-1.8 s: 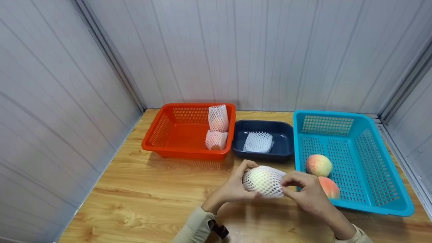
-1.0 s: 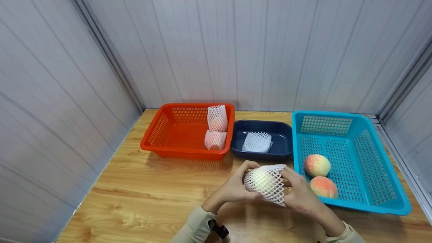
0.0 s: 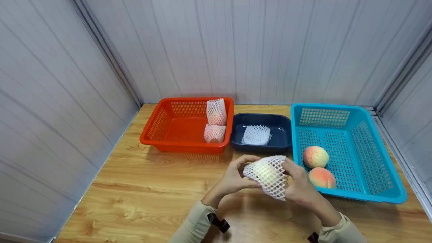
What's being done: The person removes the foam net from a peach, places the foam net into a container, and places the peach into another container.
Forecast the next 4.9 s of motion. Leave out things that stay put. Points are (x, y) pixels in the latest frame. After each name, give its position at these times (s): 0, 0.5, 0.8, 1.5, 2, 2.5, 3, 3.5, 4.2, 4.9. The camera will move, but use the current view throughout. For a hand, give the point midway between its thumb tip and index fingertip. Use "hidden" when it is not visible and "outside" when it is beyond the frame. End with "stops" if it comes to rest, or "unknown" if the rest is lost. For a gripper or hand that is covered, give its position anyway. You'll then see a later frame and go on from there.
pale yellow peach: (266, 174) (269, 168) (270, 168) (270, 170) (271, 171) (272, 171) (285, 175) (291, 173) (296, 173) (294, 171)
white foam net: (268, 176) (271, 171) (272, 171) (271, 173) (271, 173) (270, 175) (264, 171) (257, 169) (259, 158) (265, 131)
left hand: (258, 172) (253, 166) (255, 166) (254, 169) (256, 167) (253, 168) (248, 167) (240, 166) (242, 156) (250, 134)
right hand: (268, 178) (270, 172) (272, 171) (275, 174) (276, 174) (274, 175) (282, 175) (289, 173) (295, 173) (293, 172)

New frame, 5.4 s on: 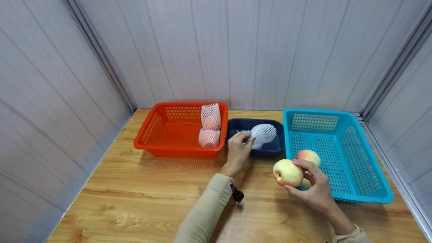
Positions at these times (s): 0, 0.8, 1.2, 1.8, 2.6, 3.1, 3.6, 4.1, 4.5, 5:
pale yellow peach: (288, 173) (288, 173) (289, 173) (289, 173) (289, 174) (288, 174) (291, 173) (304, 168) (317, 168) (333, 169)
left hand: (251, 135) (259, 133) (259, 144) (267, 152) (269, 150) (269, 149) (274, 154) (286, 173) (298, 185) (299, 189)
right hand: (286, 174) (287, 174) (288, 174) (287, 174) (287, 174) (287, 173) (290, 173) (303, 168) (315, 168) (329, 167)

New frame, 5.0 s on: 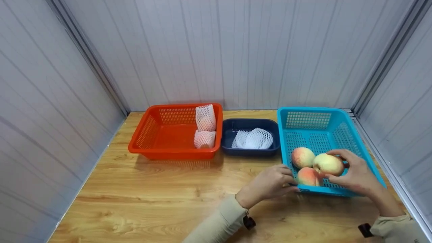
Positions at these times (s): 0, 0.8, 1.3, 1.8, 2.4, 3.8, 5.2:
pale yellow peach: (328, 165) (334, 176) (333, 178) stops
left hand: (296, 187) (296, 187) (296, 187) (296, 187) (296, 187) (242, 167) (195, 133)
right hand: (324, 164) (328, 174) (328, 172) (329, 168) (326, 161) (292, 185) (224, 172)

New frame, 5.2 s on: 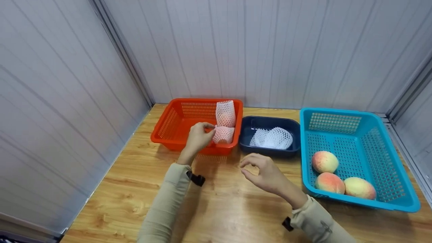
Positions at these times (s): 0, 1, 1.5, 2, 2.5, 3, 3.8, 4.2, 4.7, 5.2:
red-orange peach: (223, 136) (224, 135) (224, 135) (223, 135) (223, 127) (232, 123) (245, 143) (256, 159) (258, 172) (261, 177)
white foam net: (223, 134) (226, 133) (226, 133) (226, 133) (227, 126) (237, 121) (253, 140) (264, 158) (265, 172) (268, 178)
left hand: (213, 128) (225, 131) (225, 132) (223, 131) (222, 126) (231, 123) (246, 143) (255, 159) (256, 172) (259, 176)
right hand: (239, 168) (227, 146) (226, 145) (226, 145) (226, 144) (231, 148) (262, 174) (274, 184) (287, 193) (292, 195)

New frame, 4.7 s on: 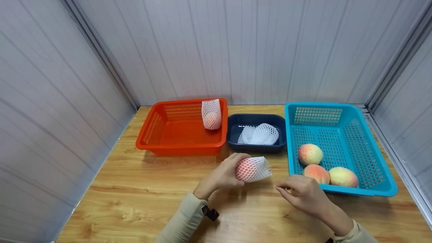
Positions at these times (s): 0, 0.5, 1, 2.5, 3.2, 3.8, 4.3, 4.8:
left hand: (244, 169) (248, 172) (248, 173) (239, 168) (234, 168) (239, 165) (251, 165) (252, 167)
right hand: (275, 188) (280, 189) (280, 189) (270, 193) (266, 191) (264, 184) (265, 181) (266, 181)

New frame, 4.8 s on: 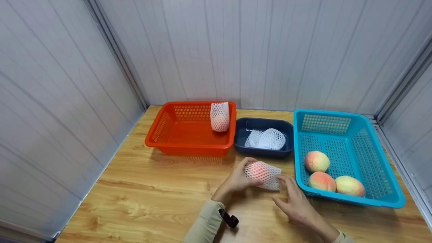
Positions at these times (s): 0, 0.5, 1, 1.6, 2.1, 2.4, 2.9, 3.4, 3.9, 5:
red-orange peach: (257, 173) (250, 172) (254, 175) (259, 179) (261, 182) (265, 181) (266, 179) (266, 178) (268, 178) (281, 179)
white foam net: (263, 175) (256, 174) (259, 177) (262, 182) (263, 185) (267, 183) (268, 182) (268, 181) (268, 181) (259, 174)
left hand: (258, 170) (250, 170) (251, 171) (256, 174) (258, 178) (257, 174) (252, 175) (255, 174) (254, 178) (244, 172)
right hand: (272, 185) (270, 185) (276, 181) (267, 184) (261, 185) (268, 184) (268, 183) (269, 182) (270, 182) (276, 181)

